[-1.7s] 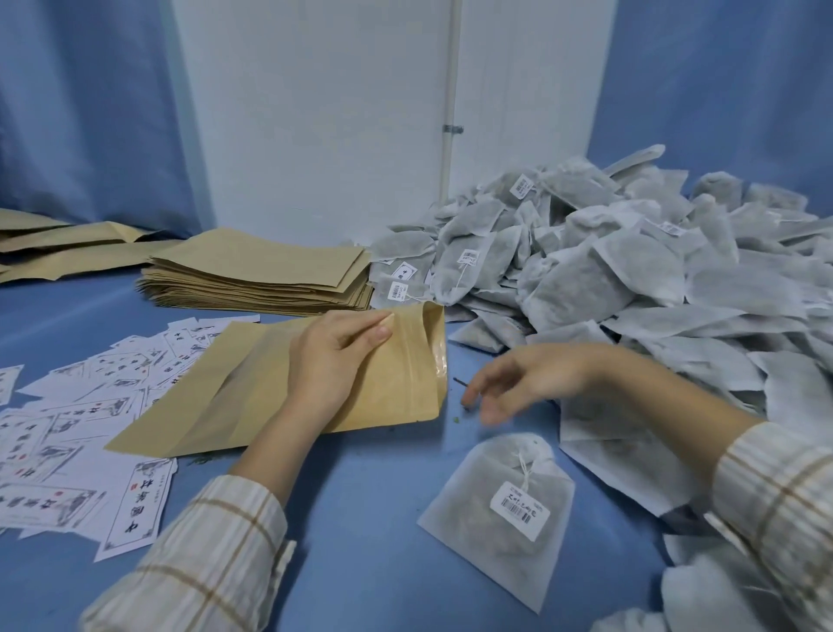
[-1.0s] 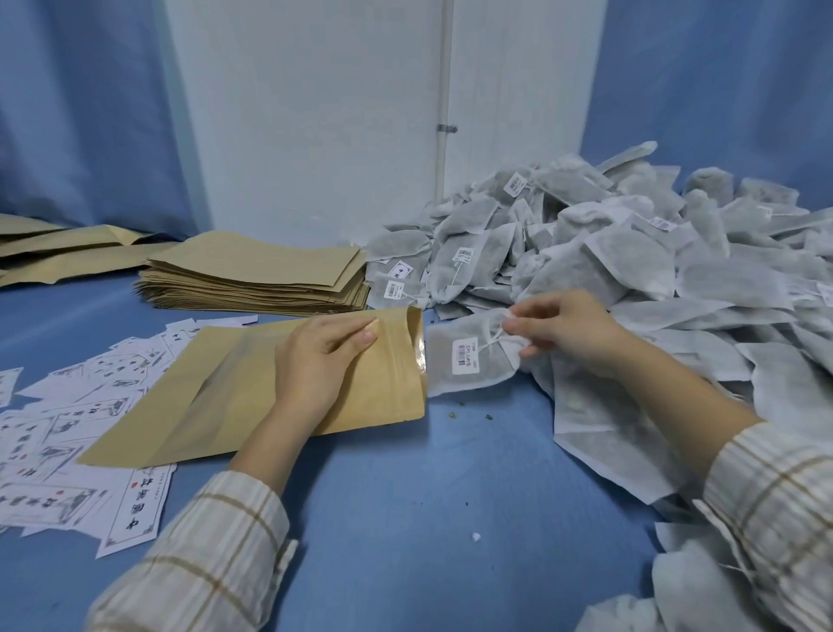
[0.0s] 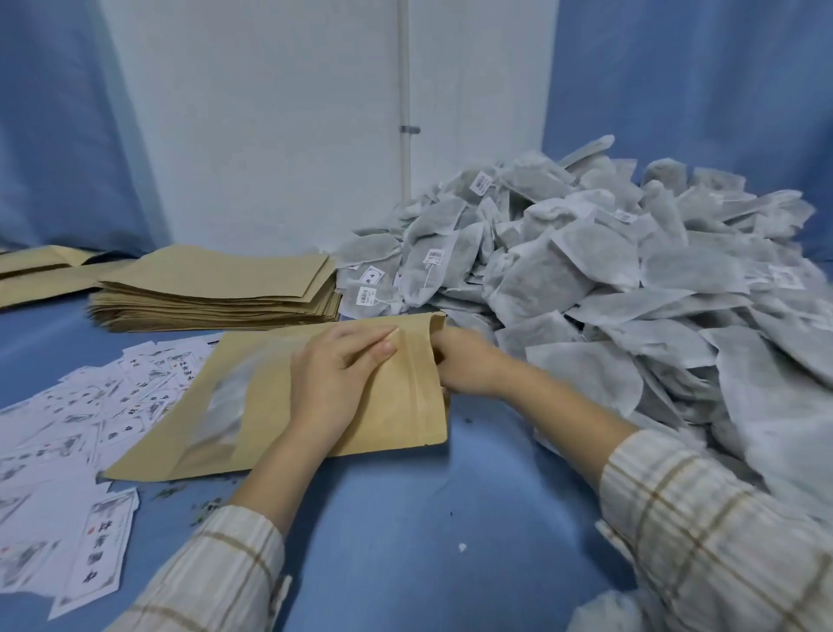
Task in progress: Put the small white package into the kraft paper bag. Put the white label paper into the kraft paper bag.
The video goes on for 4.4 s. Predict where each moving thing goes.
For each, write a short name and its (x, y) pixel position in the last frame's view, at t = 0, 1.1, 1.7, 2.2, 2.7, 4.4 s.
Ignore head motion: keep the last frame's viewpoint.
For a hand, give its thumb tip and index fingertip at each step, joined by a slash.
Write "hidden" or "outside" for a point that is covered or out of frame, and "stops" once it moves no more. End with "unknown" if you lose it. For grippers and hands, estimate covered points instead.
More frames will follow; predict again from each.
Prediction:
kraft paper bag: (286, 395) (354, 378) (336, 387) (349, 382) (362, 391) outside
small white sachet: (586, 378) (586, 378) (586, 378) (586, 378) (579, 425) hidden
left hand: (393, 340)/(398, 325) (441, 320)/(448, 301) (436, 329)/(438, 319) (447, 322)/(451, 307) (470, 351)/(475, 339) (84, 333)/(90, 321)
right hand: (418, 362)/(413, 364) (429, 338)/(416, 351) (503, 323)/(508, 291) (464, 350)/(461, 349) (538, 428)/(531, 376) (129, 357)/(108, 362)

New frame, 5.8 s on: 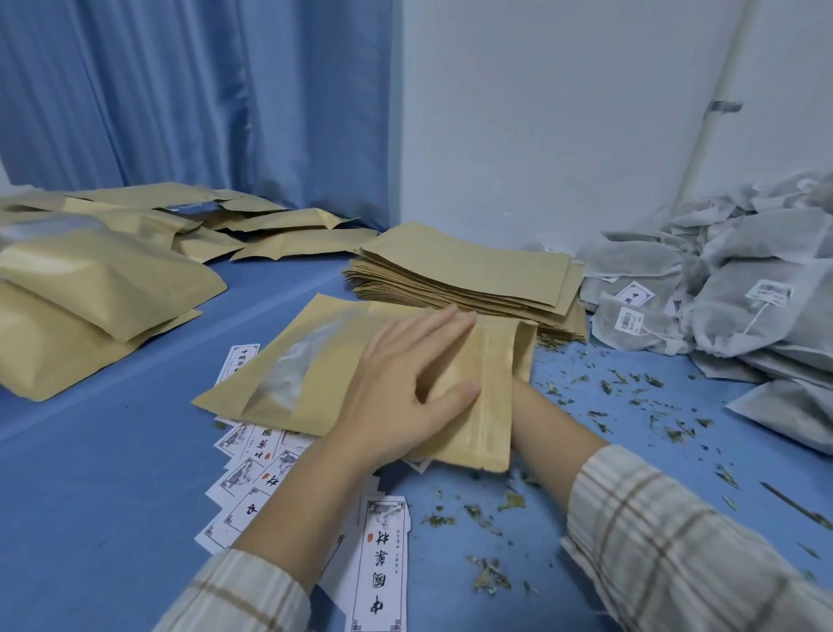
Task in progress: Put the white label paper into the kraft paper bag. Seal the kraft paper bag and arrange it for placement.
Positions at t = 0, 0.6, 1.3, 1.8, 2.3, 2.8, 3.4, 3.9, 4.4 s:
kraft paper bag: (371, 375) (394, 330) (466, 222) (578, 326) (608, 370) (617, 384) (627, 384) (618, 372) (585, 362)
left hand: (484, 377)/(478, 307) (437, 372)/(465, 314) outside (562, 38)/(563, 77) (595, 125)/(558, 178) (708, 70)/(648, 170) (688, 71)/(687, 151) (651, 95)/(675, 124) (599, 86)/(611, 118)

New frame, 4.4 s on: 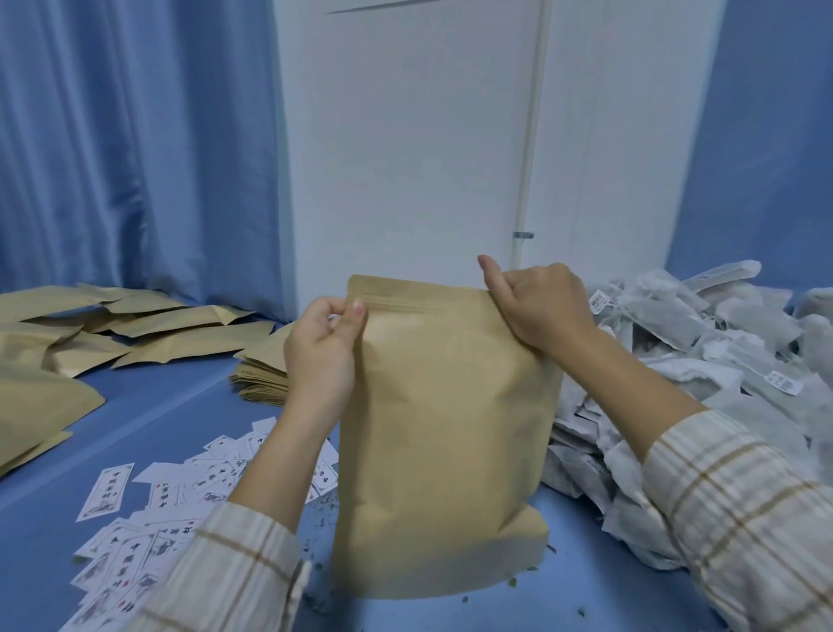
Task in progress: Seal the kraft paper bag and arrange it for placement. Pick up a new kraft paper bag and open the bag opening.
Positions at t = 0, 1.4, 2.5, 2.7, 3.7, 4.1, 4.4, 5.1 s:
kraft paper bag: (445, 437) (475, 374) (28, 329) stops
kraft paper bag: (269, 348) (269, 348) (269, 348) (298, 334) (315, 581) (374, 615) (426, 610) outside
left hand: (358, 296)/(362, 318) (396, 360)/(329, 364) (333, 392)/(343, 401) (345, 396)/(346, 408) (333, 466)/(370, 397) (440, 462)/(423, 439) (447, 462)/(442, 455) (451, 457)/(444, 472)
right hand: (478, 257)/(521, 309) (566, 350)/(565, 344) (344, 382)/(352, 368) (360, 398)/(374, 363) (434, 399)/(422, 404) (418, 474)/(414, 471) (428, 457)/(414, 466) (434, 460)/(416, 462)

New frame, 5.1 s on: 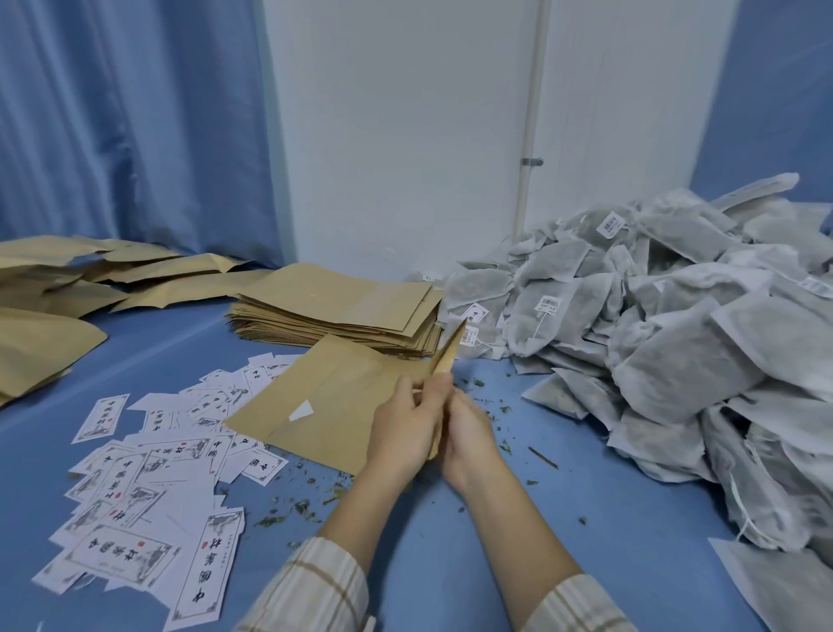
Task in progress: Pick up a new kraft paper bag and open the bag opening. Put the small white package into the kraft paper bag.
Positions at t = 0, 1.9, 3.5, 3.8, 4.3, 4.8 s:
kraft paper bag: (341, 401) (360, 407) (452, 401) (448, 400) (454, 395) (469, 395)
left hand: (446, 372)/(441, 391) (449, 363)/(460, 348) (501, 363)/(507, 355) (483, 364)/(490, 357) (468, 345)/(474, 333) (483, 350)/(493, 334)
right hand: (431, 380)/(412, 385) (490, 390)/(479, 393) (515, 395)/(505, 398) (541, 416)/(531, 383) (576, 356)/(580, 360) (516, 373)/(516, 371)

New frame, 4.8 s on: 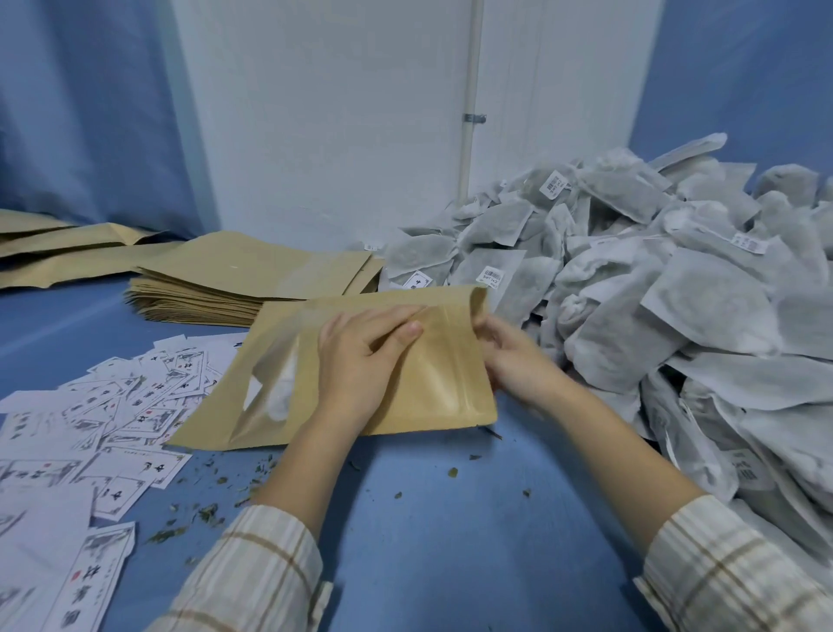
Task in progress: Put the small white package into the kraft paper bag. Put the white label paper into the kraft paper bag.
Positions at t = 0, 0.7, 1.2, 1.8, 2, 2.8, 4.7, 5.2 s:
kraft paper bag: (338, 367) (335, 383) (332, 380) (365, 383) (398, 395) (362, 388) (383, 383) (187, 350)
small white sachet: hidden (543, 337) (513, 315) hidden hidden hidden hidden hidden
small white sachet: (622, 328) (622, 328) (622, 328) (622, 328) (622, 328) (598, 318) hidden hidden
left hand: (419, 317)/(428, 298) (418, 321)/(424, 308) (415, 316)/(419, 301) (450, 334)/(458, 323) (490, 355)/(498, 343) (453, 336)/(463, 325) (461, 316)/(469, 301) (331, 296)/(349, 290)
right hand: (457, 341)/(458, 339) (548, 323)/(529, 313) (534, 262)/(547, 215) (482, 346)/(468, 356) (506, 389)/(471, 383) (553, 337)/(546, 331) (487, 331)/(482, 337) unknown

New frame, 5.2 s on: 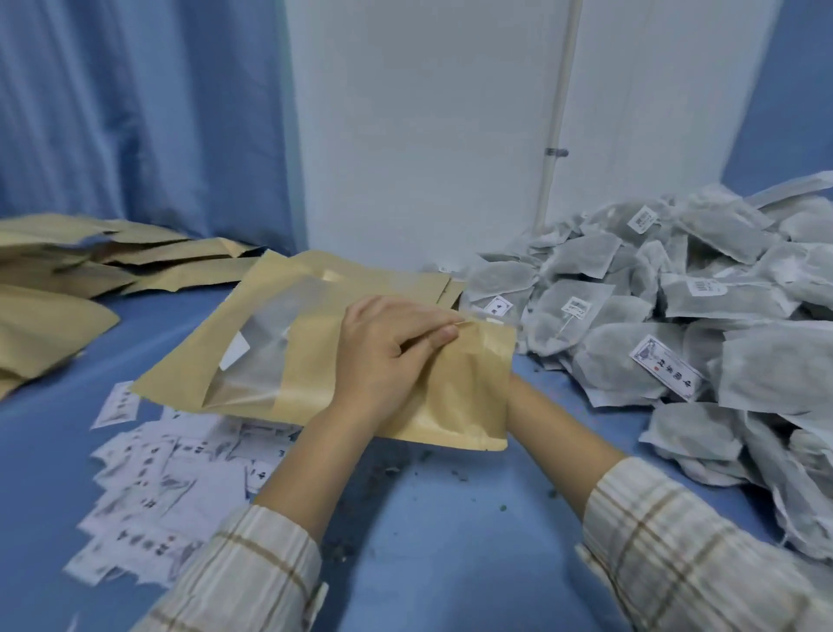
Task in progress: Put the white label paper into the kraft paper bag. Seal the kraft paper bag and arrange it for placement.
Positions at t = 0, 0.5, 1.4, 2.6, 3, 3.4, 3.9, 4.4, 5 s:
kraft paper bag: (332, 358) (157, 399) (108, 414) (189, 382) (226, 348) (310, 260) (453, 313) (487, 355) (525, 330)
left hand: (453, 320)/(465, 315) (239, 334)/(247, 324) (228, 359)/(237, 353) (307, 435)/(298, 327) (264, 360)/(291, 312) (259, 196)/(254, 253) (360, 146)/(374, 161) (400, 191)/(393, 230) (441, 159)/(426, 211)

